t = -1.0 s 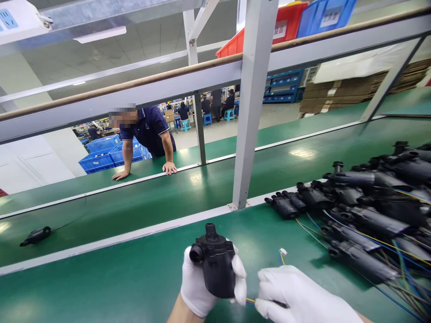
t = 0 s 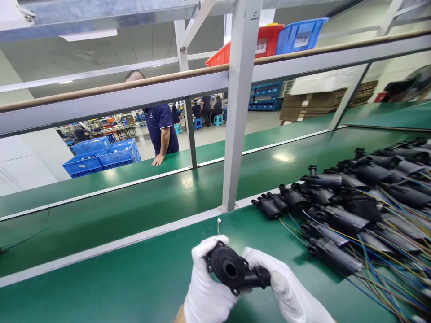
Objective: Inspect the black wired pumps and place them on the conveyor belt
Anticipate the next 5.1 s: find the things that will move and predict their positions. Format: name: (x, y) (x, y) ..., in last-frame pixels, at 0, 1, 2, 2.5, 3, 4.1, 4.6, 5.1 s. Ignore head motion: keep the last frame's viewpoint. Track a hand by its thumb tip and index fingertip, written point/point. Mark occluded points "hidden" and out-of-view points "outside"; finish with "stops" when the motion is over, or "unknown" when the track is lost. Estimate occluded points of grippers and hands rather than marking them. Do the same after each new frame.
black wired pump: (232, 269) (227, 262) (115, 195) hidden hidden (73, 244) stops
black wired pump: hidden hidden hidden hidden hidden (289, 202) (286, 255) (289, 278)
left hand: (244, 284)/(217, 244) (244, 281)/(214, 240) (175, 252)/(174, 240) unknown
right hand: (275, 275)/(253, 284) (255, 271)/(250, 279) (133, 206)/(137, 206) (183, 214)/(194, 215) (387, 197)/(397, 198) (362, 275)/(370, 304) unknown

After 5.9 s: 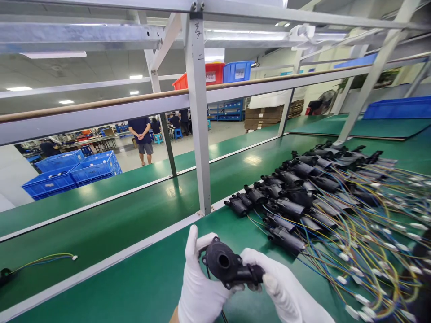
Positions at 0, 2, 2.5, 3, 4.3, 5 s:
black wired pump: (226, 265) (167, 211) stops
black wired pump: hidden hidden (317, 161) (331, 142) (313, 202) (355, 221)
right hand: (260, 278)/(244, 284) (189, 225)/(197, 223) (311, 158)/(312, 158) (327, 152)/(331, 151) (390, 247)/(366, 258) outside/(382, 234)

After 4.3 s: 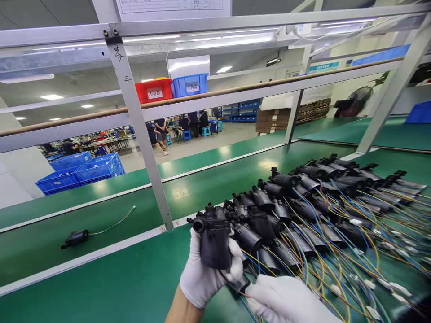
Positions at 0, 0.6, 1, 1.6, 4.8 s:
black wired pump: (214, 240) (244, 269) (243, 266) (258, 277) (144, 210)
left hand: (193, 227)/(233, 241) (264, 293)/(226, 244) (259, 288)/(227, 243) (218, 263)/(193, 225) unknown
right hand: (258, 309)/(257, 313) (298, 300)/(263, 290) (294, 292)/(263, 289) (289, 292)/(272, 289) (297, 220)/(296, 200)

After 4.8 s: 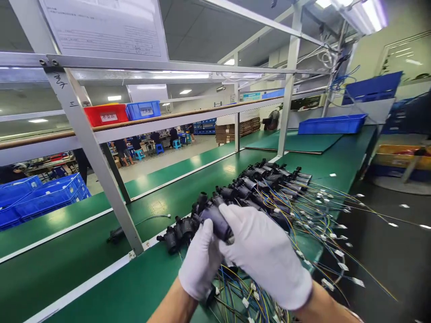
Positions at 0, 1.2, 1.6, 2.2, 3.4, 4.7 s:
black wired pump: (217, 223) (187, 243) (204, 252) (205, 249) (212, 228) (176, 196)

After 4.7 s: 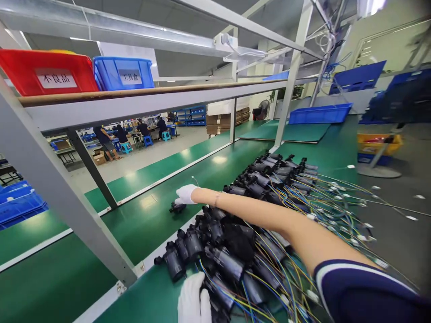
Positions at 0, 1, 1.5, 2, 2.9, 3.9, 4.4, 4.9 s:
left hand: (203, 289)/(203, 276) outside/(231, 290) (196, 284)/(224, 286) (164, 267)/(177, 257) (210, 286)/(213, 267) (208, 315)/(216, 283) (211, 310)/outside outside
right hand: (178, 205)/(181, 201) (268, 320)/outside outside outside outside unknown

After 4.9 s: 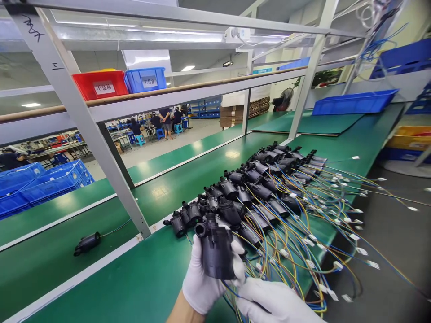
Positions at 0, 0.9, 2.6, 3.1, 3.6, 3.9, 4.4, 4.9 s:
black wired pump: (217, 250) (241, 259) (179, 144) (165, 157) (158, 196) stops
black wired pump: (194, 213) (194, 213) (194, 213) (194, 213) (194, 213) (188, 210) (177, 215) (186, 232)
left hand: (198, 232)/(232, 239) (247, 280)/(202, 218) unknown

